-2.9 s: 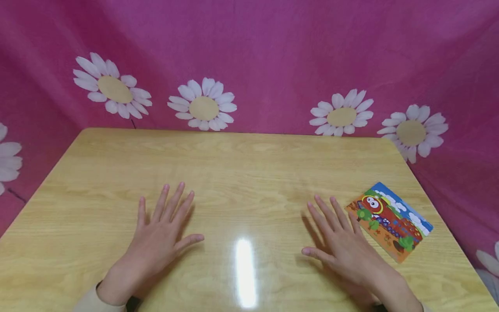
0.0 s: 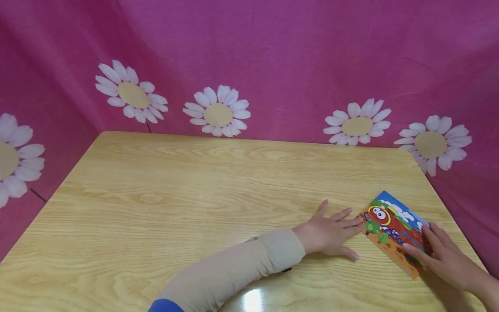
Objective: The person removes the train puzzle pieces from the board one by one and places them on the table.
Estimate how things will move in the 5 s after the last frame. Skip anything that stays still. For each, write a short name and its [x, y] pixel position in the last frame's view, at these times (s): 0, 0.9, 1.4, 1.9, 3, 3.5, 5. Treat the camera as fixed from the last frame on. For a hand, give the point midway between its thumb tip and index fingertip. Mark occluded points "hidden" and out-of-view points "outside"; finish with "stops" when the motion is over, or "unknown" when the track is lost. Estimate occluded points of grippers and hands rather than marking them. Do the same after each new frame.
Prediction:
train puzzle board: [398, 232] [353, 220] [331, 217] [312, 218] [281, 224] [271, 230] [270, 232]
edge puzzle piece with cloud and blue tab: [407, 219] [357, 204] [334, 200] [315, 200] [279, 203] [270, 209] [270, 209]
corner puzzle piece with sky and train chimney: [387, 203] [338, 194] [317, 193] [296, 195] [259, 203] [250, 208] [248, 206]
red puzzle piece with blue windows and green corner: hidden hidden hidden hidden [299, 226] [290, 231] [290, 233]
red puzzle piece with purple dotted tab: [397, 231] [352, 219] [331, 216] [312, 216] [280, 222] [271, 228] [270, 226]
puzzle piece with train face: [379, 215] [335, 209] [313, 208] [294, 211] [260, 222] [250, 228] hidden
left hand: [362, 240] [322, 240] [301, 242] [284, 249] [254, 270] [242, 277] [279, 241]
right hand: [410, 229] [365, 217] [341, 213] [323, 213] [291, 215] unknown

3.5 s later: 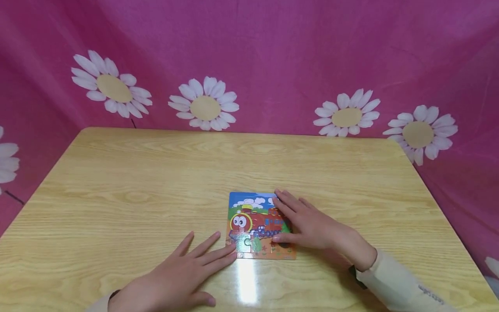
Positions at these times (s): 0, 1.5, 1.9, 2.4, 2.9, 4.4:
corner puzzle piece with white cloud and red tab: [280, 205] [279, 206] [278, 207] [278, 206] [289, 203] [360, 210]
left hand: [232, 272] [269, 235] [268, 235] unknown

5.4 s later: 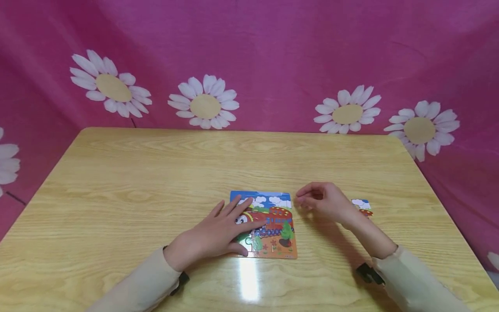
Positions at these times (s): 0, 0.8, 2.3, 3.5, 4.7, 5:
edge puzzle piece with cloud and blue tab: [261, 201] [262, 202] [287, 202] [336, 204] stops
right hand: [300, 197] [275, 196] [298, 194] [339, 198] [267, 201] [256, 203]

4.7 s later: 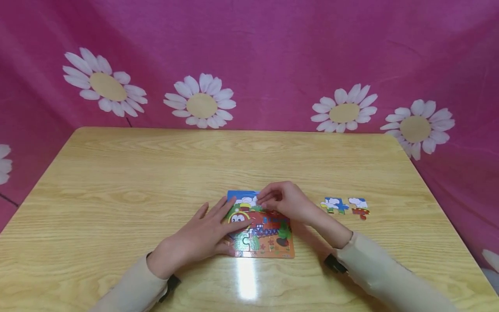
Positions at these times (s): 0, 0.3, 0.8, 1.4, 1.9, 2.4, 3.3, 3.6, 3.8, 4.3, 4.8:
corner puzzle piece with sky and train chimney: [238, 200] [238, 201] [238, 201] [238, 200] [266, 195] [304, 197] [310, 204] stops
right hand: [264, 200] [253, 202] [252, 201] [251, 200] [276, 193] [311, 195] [319, 200] [311, 203] [302, 207] [286, 213] [283, 213]

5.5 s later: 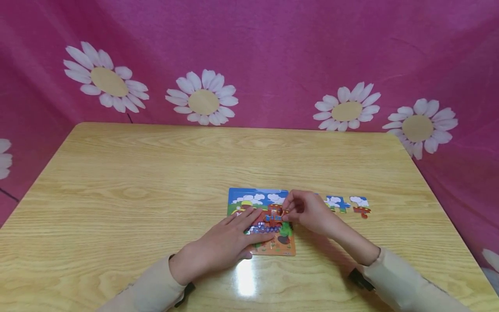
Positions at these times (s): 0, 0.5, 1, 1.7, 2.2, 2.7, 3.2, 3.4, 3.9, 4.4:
red puzzle piece with blue windows and green corner: [278, 219] [292, 218] [319, 220] [353, 227] [368, 229] stops
right hand: [286, 211] [300, 209] [323, 212] [355, 219] [368, 220] [366, 220] [350, 214] [328, 212] [283, 207] [271, 207]

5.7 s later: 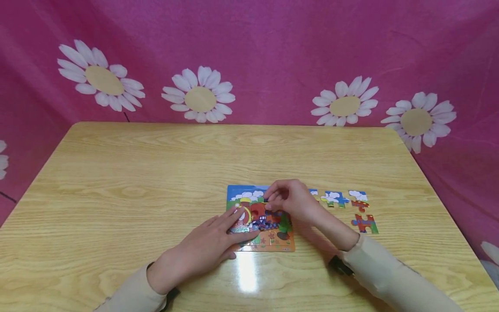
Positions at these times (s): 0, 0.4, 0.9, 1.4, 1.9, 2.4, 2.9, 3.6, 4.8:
red puzzle piece with purple dotted tab: [260, 214] [275, 212] [312, 214] [335, 219] [340, 222] stops
left hand: [252, 238] [252, 238] [252, 238] [252, 238] [252, 238] [252, 238] [250, 239] [238, 244] [238, 244]
right hand: [268, 200] [284, 197] [319, 200] [340, 207] [345, 209] [337, 207] [289, 203] [253, 203] [250, 206]

